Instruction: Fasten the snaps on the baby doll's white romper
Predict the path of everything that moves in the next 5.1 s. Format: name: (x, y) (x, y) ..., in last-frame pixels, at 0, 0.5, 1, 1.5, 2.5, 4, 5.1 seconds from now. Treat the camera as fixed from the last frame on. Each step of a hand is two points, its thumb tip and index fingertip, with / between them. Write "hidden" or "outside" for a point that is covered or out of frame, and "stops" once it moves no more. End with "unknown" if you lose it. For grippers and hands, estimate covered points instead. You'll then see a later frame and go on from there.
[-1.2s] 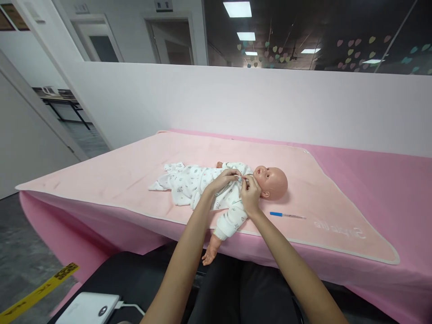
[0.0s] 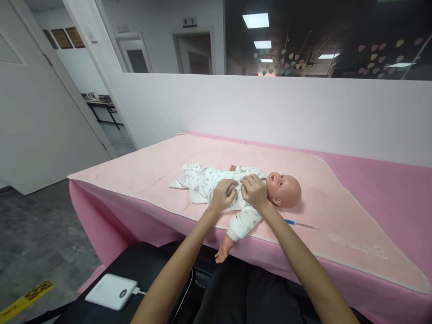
left hand: (235, 189)/(239, 186) (239, 189)/(240, 188) (242, 190)/(244, 187) (241, 187)/(240, 188) (233, 187)/(235, 189) (228, 189)/(229, 184) (230, 190)/(231, 187)
right hand: (246, 185)/(240, 185) (247, 190)/(245, 191) (245, 189)/(243, 192) (247, 186)/(244, 187) (246, 182)/(244, 185) (232, 187)/(229, 187) (233, 186)/(231, 188)

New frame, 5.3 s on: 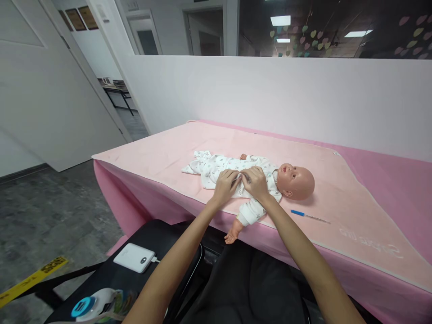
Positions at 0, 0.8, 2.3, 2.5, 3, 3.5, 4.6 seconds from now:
left hand: (240, 178)/(242, 176) (234, 178)/(238, 178) (237, 177)/(238, 179) (237, 178)/(237, 180) (221, 170)/(220, 170) (241, 178)/(241, 175) (228, 175)/(233, 171)
right hand: (243, 174)/(240, 176) (243, 175)/(240, 176) (244, 174)/(240, 174) (244, 174)/(240, 175) (244, 174)/(241, 175) (246, 171)/(244, 173) (327, 225)/(324, 220)

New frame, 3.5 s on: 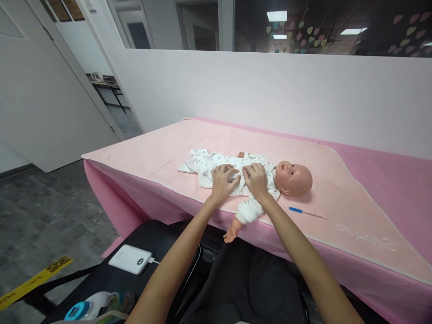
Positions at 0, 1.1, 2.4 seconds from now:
thin thermometer with blue end: (308, 213) (308, 213) (318, 216)
left hand: (239, 176)/(238, 174) (226, 174)/(230, 170) unknown
right hand: (244, 169)/(242, 172) (324, 221)/(321, 217) (302, 205)/(299, 213)

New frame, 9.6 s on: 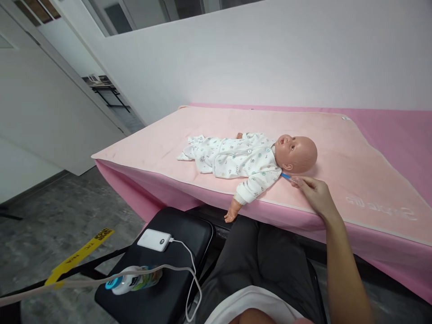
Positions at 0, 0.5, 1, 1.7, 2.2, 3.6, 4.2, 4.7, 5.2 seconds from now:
right hand: (296, 179)/(291, 180) (296, 179)/(292, 182) (296, 180)/(292, 178) (260, 149)/(249, 139) (263, 149)/(257, 141) (268, 150)/(263, 142) (268, 149)/(261, 142) (257, 153)/(254, 153) (256, 151)/(253, 151)

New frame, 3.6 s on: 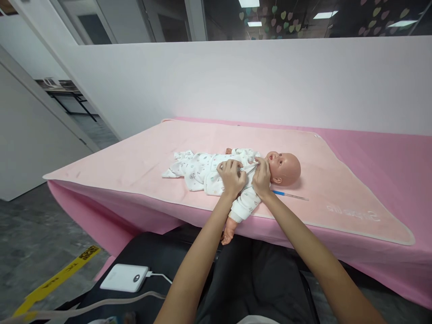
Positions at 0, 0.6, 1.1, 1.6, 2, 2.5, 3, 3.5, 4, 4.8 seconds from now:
right hand: (259, 166)/(253, 159) (259, 166)/(252, 159) (248, 169)/(246, 170) (248, 167)/(245, 168) (250, 166)/(246, 166) stops

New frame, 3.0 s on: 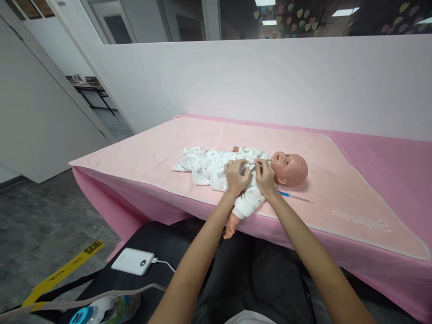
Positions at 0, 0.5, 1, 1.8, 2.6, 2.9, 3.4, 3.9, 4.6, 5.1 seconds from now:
left hand: (246, 168)/(248, 165) (247, 167)/(248, 166) (248, 167)/(247, 165) (246, 164)/(244, 162) (233, 166)/(233, 166) (228, 170)/(232, 166) (229, 171)/(231, 170) (228, 164)/(230, 166) stops

